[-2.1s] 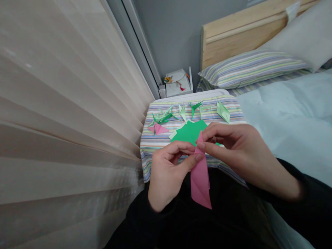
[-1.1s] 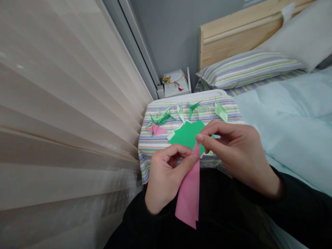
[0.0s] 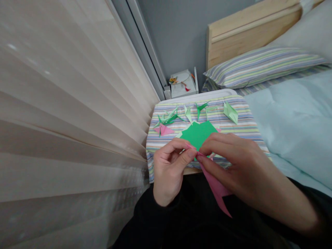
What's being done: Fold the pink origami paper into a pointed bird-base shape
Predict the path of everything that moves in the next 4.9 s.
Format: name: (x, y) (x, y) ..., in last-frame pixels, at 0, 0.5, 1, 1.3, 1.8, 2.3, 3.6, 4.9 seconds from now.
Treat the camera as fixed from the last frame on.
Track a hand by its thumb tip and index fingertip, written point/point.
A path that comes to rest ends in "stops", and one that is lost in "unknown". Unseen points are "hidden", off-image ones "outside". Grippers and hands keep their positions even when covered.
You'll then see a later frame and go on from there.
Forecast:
pink origami paper: (214, 181) (215, 162) (218, 163) (220, 165) (217, 167) (216, 166) (208, 171) (202, 139)
left hand: (198, 150)/(193, 152) (195, 151)/(193, 154) (193, 148)/(190, 150) (191, 151)/(191, 155) (189, 148)/(189, 155) (189, 151)/(189, 155) (194, 142)/(193, 144) (201, 136)/(198, 138)
right hand: (201, 157)/(203, 166) (201, 157)/(200, 165) (199, 155)/(197, 165) (201, 155)/(199, 168) (199, 156)/(202, 173) (199, 155)/(204, 173) (197, 147)/(198, 152) (201, 138)/(206, 137)

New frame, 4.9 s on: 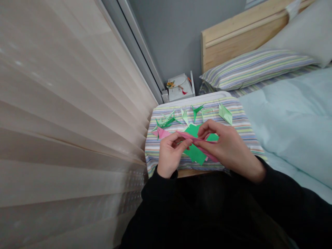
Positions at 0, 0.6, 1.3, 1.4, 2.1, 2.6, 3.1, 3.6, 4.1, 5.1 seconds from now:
pink origami paper: (195, 140) (195, 143) (202, 157) (202, 158) (195, 146) (197, 148) (200, 148) (198, 141) (201, 140) (198, 143)
left hand: (194, 138)/(192, 140) (191, 138)/(190, 142) (189, 138)/(189, 152) (188, 139)/(187, 152) (175, 139)/(179, 139) (191, 146)/(186, 137) (191, 147)/(189, 141) (182, 139)/(176, 130) (188, 145)/(183, 137) (183, 140)/(181, 139)
right hand: (194, 140)/(199, 138) (192, 139)/(195, 141) (187, 149)/(188, 138) (188, 149)/(189, 138) (203, 145)/(199, 133) (203, 135)/(208, 140) (211, 124)/(220, 134) (214, 133)/(222, 125) (215, 136)/(217, 128) (218, 134)/(219, 134)

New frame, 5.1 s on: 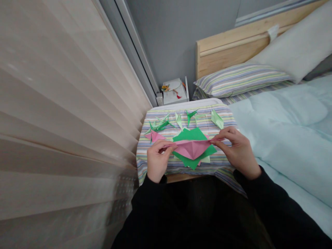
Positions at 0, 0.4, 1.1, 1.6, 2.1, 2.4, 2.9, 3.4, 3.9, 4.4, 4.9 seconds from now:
pink origami paper: (191, 148) (201, 158) (197, 166) (192, 132) (178, 139) (172, 136) (173, 136) (173, 137) (178, 135) (189, 145) (189, 147)
left hand: (177, 145)/(175, 144) (192, 154)/(191, 153) (192, 154)/(195, 156) (168, 142)/(169, 143) (199, 141)/(195, 134) (190, 133)/(187, 133) (190, 133)/(190, 137) (187, 135)/(184, 135) (187, 138)/(183, 136) (203, 147)/(199, 145) (199, 145)/(198, 149)
right hand: (211, 140)/(212, 140) (203, 145)/(209, 143) (209, 158)/(206, 147) (209, 140)/(209, 139) (199, 139)/(198, 143) (196, 142)/(200, 147) (191, 148)/(193, 148) (193, 142)/(197, 149) (203, 137)/(209, 140) (205, 144)/(209, 146) (211, 145)/(211, 147)

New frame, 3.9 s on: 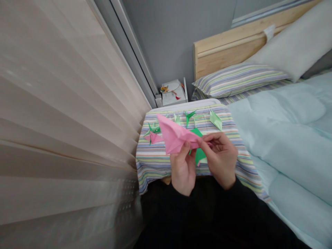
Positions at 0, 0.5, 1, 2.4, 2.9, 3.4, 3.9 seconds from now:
pink origami paper: (175, 136) (187, 146) (186, 149) (193, 153) (193, 154) (185, 147) (185, 118)
left hand: (184, 139)/(181, 137) (200, 148)/(196, 146) (197, 146)/(196, 150) (189, 149)/(190, 160) (187, 150)/(187, 161) (197, 144)/(200, 149) (186, 117)/(187, 116)
right hand: (200, 138)/(206, 141) (202, 145)/(206, 147) (207, 146)/(208, 148) (203, 153)/(206, 155) (205, 151)/(210, 154) (203, 146)/(205, 146) (193, 117)/(194, 119)

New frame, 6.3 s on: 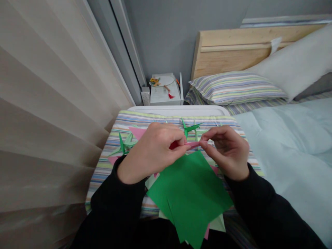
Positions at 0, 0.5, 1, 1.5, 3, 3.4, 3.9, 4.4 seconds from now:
left hand: (190, 144)/(180, 153) (189, 142)/(180, 152) (191, 142)/(181, 152) (193, 145)/(181, 154) (193, 145)/(188, 151) (190, 145)/(189, 149) (195, 146)/(185, 151) (196, 146)/(192, 147)
right hand: (199, 145)/(204, 139) (195, 145)/(197, 146) (195, 144)/(197, 146) (197, 143)/(197, 147) (196, 147)/(197, 145) (196, 146)/(199, 147) (196, 145)/(201, 146) (196, 146)/(203, 136)

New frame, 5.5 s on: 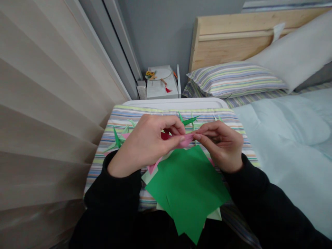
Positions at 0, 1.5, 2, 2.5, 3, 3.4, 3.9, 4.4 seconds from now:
pink origami paper: (167, 136) (165, 137) (166, 137) (166, 136) (170, 141) (171, 162) (192, 222) outside
left hand: (187, 139)/(185, 140) (186, 138)/(190, 140) (189, 140)/(190, 142) (186, 138)/(189, 140) (188, 136)/(186, 138) (200, 150)/(189, 143) (229, 210)/(201, 188) unknown
right hand: (193, 137)/(197, 134) (198, 132)/(199, 134) (192, 138)/(195, 140) (205, 126)/(195, 133) (196, 132)/(198, 135) (201, 139)/(201, 141) (237, 137)/(222, 139) unknown

